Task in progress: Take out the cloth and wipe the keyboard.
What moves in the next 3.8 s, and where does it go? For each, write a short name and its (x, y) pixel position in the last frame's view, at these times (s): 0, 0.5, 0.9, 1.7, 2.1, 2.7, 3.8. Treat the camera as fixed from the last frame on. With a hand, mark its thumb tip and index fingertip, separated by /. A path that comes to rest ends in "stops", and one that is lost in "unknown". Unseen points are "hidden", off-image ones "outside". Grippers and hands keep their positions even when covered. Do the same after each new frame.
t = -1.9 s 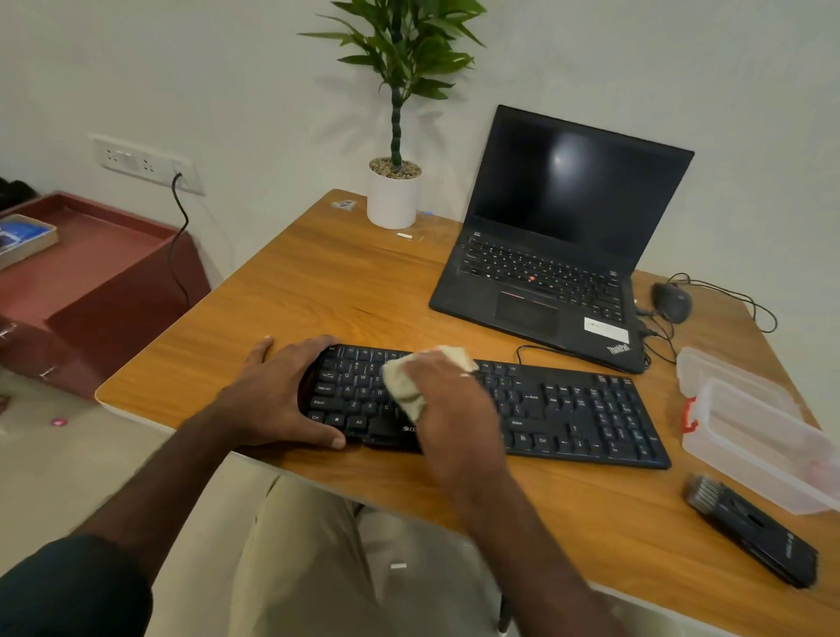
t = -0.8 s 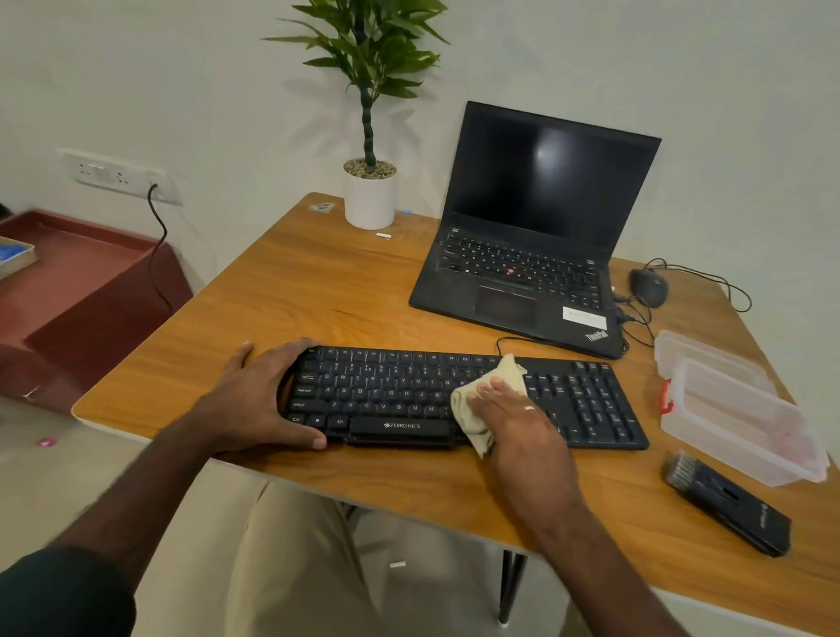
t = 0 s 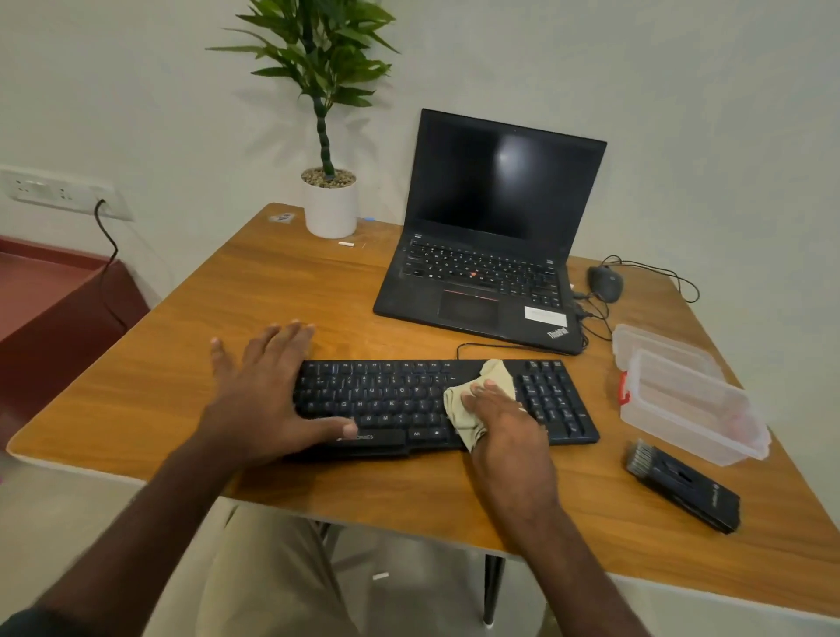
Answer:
black external keyboard: (437, 403) (389, 415) (387, 414) (388, 415) (402, 409) (415, 409) (421, 406)
beige cleaning cloth: (474, 398) (497, 411) (528, 411) (541, 399) (542, 388) (288, 398) (270, 425)
left hand: (354, 425)/(315, 325) (436, 477)/(419, 354) (437, 477)/(419, 356) (439, 475)/(421, 355) (444, 472)/(426, 344) (248, 492)/(251, 360) (249, 467)/(251, 359)
right hand: (486, 430)/(468, 388) (504, 441)/(487, 408) (522, 452)/(509, 403) (555, 409)/(546, 365) (550, 400)/(544, 360) (301, 411)/(286, 373) (269, 471)/(252, 446)

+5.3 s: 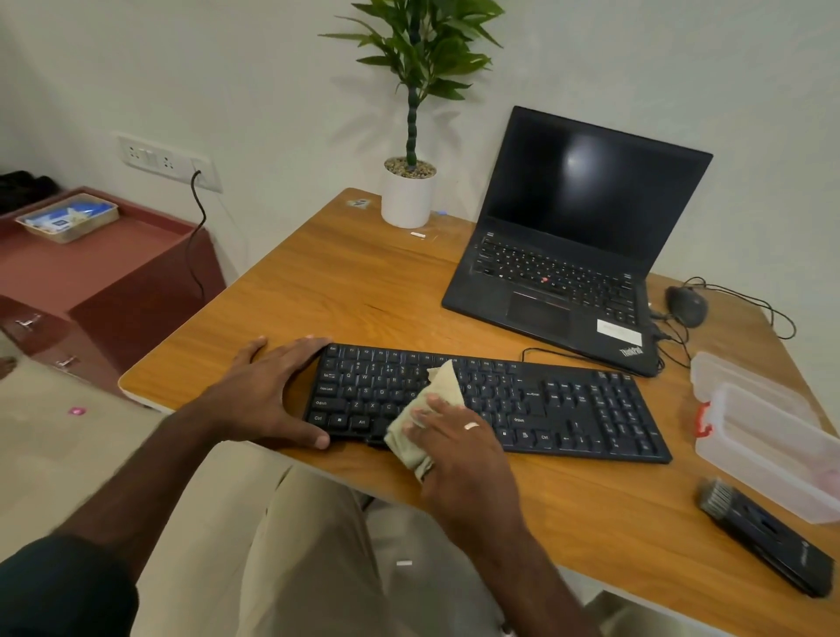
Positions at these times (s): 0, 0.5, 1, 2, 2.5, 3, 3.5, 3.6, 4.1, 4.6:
black external keyboard: (486, 405) (486, 404) (483, 402) (481, 399) (474, 399) (474, 403) (471, 403) stops
beige cleaning cloth: (424, 418) (423, 414) (491, 406) (552, 411) (551, 413) (564, 414) (622, 432) (623, 429) (661, 447) (624, 389)
left hand: (328, 441)/(331, 334) (328, 441)/(335, 335) (329, 441)/(333, 334) (336, 427)/(331, 325) (513, 459)/(490, 343) (503, 467)/(495, 350) stops
right hand: (432, 454)/(409, 430) (430, 453)/(407, 424) (511, 441)/(484, 397) (565, 448)/(551, 409) (555, 462)/(537, 415) (572, 457)/(548, 408) (629, 480)/(620, 438) (626, 469)/(623, 423) (658, 479)/(670, 435) (637, 401)/(637, 366)

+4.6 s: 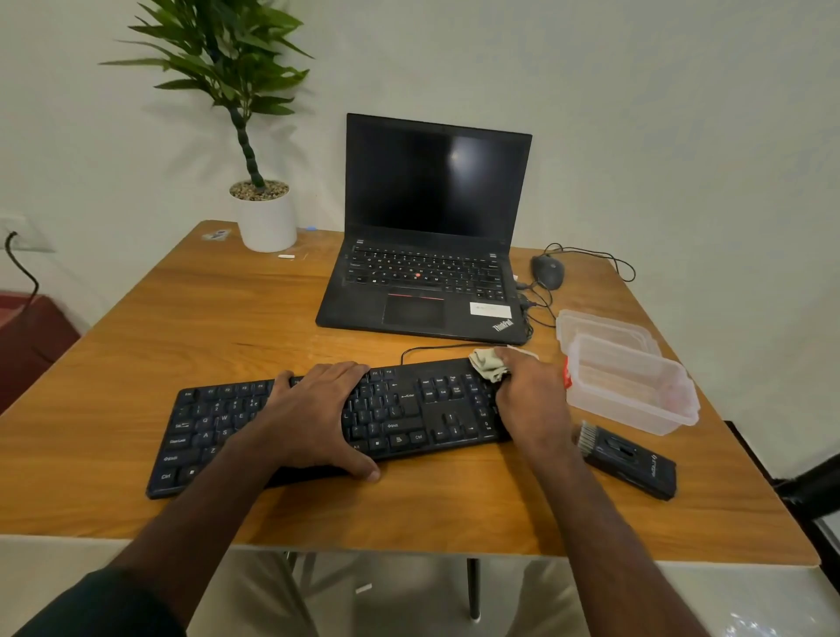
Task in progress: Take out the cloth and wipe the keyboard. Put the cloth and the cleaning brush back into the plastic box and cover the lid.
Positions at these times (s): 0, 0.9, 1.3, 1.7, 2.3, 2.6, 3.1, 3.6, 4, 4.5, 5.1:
black external keyboard: (346, 420) (351, 416) (356, 412) (367, 410) (374, 405) (368, 401) (381, 397) (388, 397) (387, 397) (377, 391) (377, 391)
beige cleaning cloth: (493, 364) (450, 465) (546, 444) (490, 461) (427, 479) (351, 517) (252, 541) (160, 519) (87, 490) (399, 418) (819, 329)
left hand: (383, 473)/(367, 358) (390, 471)/(369, 359) (399, 463)/(375, 355) (404, 459)/(378, 354) (236, 497)/(218, 364) (194, 500)/(194, 379) (215, 493)/(200, 378) (192, 512)/(193, 377) (193, 491)/(194, 377) (395, 364)/(395, 350) (594, 365)/(582, 340)
right hand: (505, 372)/(500, 339) (470, 481)/(445, 421) (523, 454)/(527, 409) (465, 484)/(460, 431) (443, 493)/(439, 444) (406, 500)/(396, 461) (349, 511)/(337, 467) (217, 515)/(212, 482) (281, 432)/(256, 388) (442, 367)/(429, 353) (697, 328)/(698, 326)

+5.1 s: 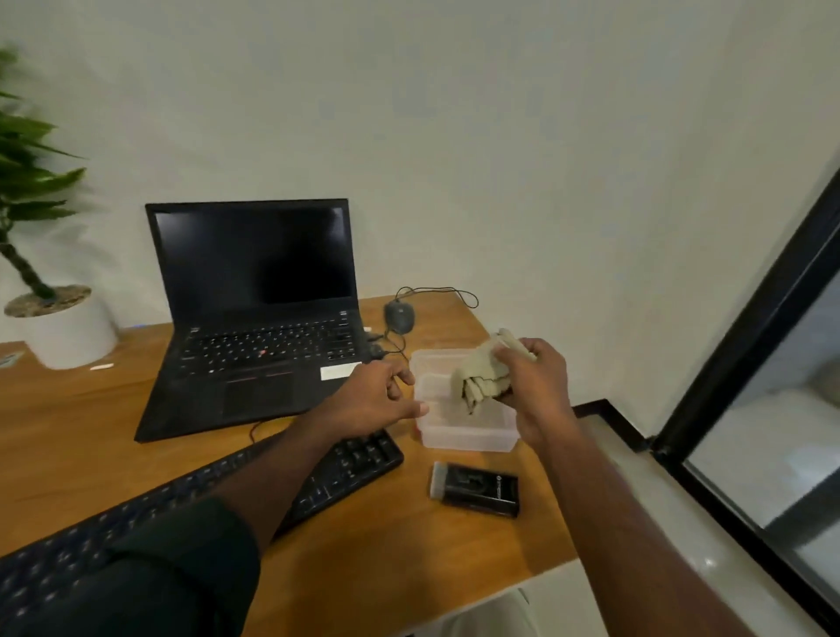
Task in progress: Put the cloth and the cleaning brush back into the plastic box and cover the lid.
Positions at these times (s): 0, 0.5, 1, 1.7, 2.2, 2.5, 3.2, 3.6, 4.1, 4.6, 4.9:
beige cleaning cloth: (487, 369) (469, 393) (458, 400) (474, 434) stops
black cleaning brush: (475, 489) (475, 489) (475, 489) (474, 488) (463, 486) (477, 435) (481, 388) (483, 381) (456, 411) (466, 410) (466, 410)
left hand: (427, 407)/(416, 384) (428, 402)/(415, 387) (434, 407)/(422, 395) (427, 410)/(413, 409) (419, 415)/(408, 416) (402, 405)/(401, 413) (411, 394)/(404, 401) (412, 393)/(407, 400) (417, 393)/(408, 399) (421, 370)/(412, 376) (405, 363)/(407, 368)
right hand: (500, 350)/(502, 347) (494, 389)/(507, 383) (466, 400)/(464, 388) (476, 492)/(476, 458) (457, 513)/(465, 469) (457, 466)/(466, 419) (478, 368)/(463, 361) (496, 361)/(469, 357) (453, 428)/(446, 391) (469, 374)/(474, 352) (500, 365)/(512, 374)

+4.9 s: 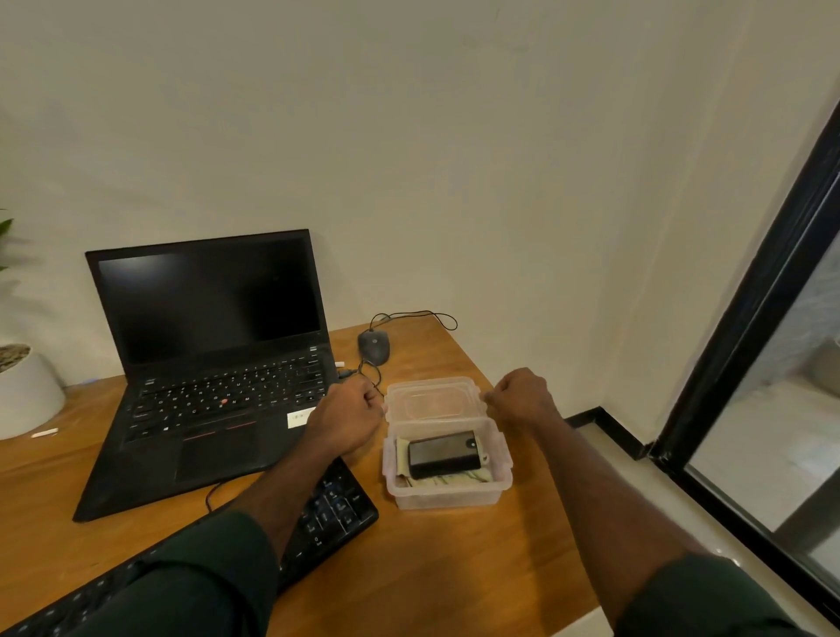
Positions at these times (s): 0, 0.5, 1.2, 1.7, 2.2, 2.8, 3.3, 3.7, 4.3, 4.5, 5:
clear plastic box with red latches: (448, 469) (448, 469) (448, 469) (448, 469) (450, 479) (451, 480) (449, 479) (448, 480) (446, 484) (445, 484) (438, 488)
clear plastic lid: (434, 399) (442, 387) (449, 401) (438, 448) (445, 457) (445, 456) (444, 455) (445, 452) (442, 455) stops
left hand: (376, 403)/(378, 409) (377, 393)/(379, 413) (398, 402)/(392, 422) (395, 438)/(377, 454) (396, 446)/(380, 467) (395, 455)/(386, 481) (392, 454)/(386, 481) (401, 460)/(393, 478) (398, 462)/(382, 471) (394, 462)/(385, 468) (374, 453)/(367, 473)
right hand: (480, 394)/(494, 402) (492, 374)/(492, 367) (502, 373)/(502, 364) (493, 433)/(491, 421) (503, 445)/(510, 428) (501, 452)/(503, 462) (498, 447)/(505, 453) (503, 447)/(507, 453) (499, 447)/(501, 452) (499, 447)/(503, 450) (467, 450)/(476, 428)

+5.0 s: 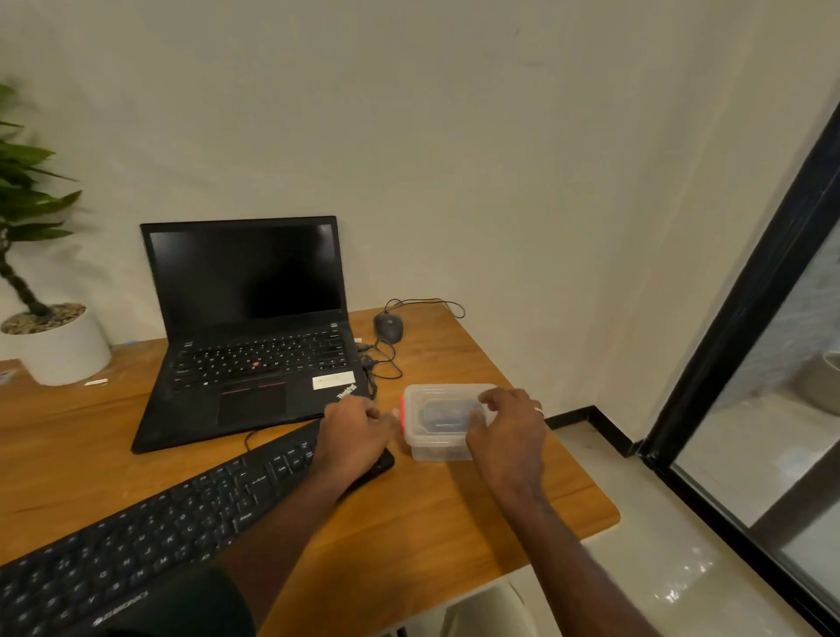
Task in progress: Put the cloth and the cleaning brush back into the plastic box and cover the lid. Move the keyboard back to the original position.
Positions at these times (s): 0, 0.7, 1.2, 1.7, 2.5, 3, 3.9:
black external keyboard: (205, 507) (214, 517) (240, 478) (244, 468) (232, 476) stops
black cleaning brush: (449, 415) (449, 415) (449, 415) (449, 415) (449, 415) (456, 388) (436, 335)
clear plastic box with red latches: (450, 436) (445, 442) (445, 442) (445, 442) (445, 442) (459, 404) (441, 346)
clear plastic lid: (450, 410) (449, 415) (449, 415) (449, 415) (449, 415) (458, 382) (439, 330)
left hand: (395, 406)/(388, 423) outside (59, 511)/(39, 545) (102, 556)/(56, 508) (346, 417)/(338, 418) (422, 390)/(415, 394) (400, 326)/(382, 306)
right hand: (475, 408)/(483, 391) (329, 479)/(362, 443) (332, 491)/(373, 443) (331, 480)/(369, 443) (454, 413)/(471, 407) (501, 387)/(511, 381) (477, 318)/(485, 309)

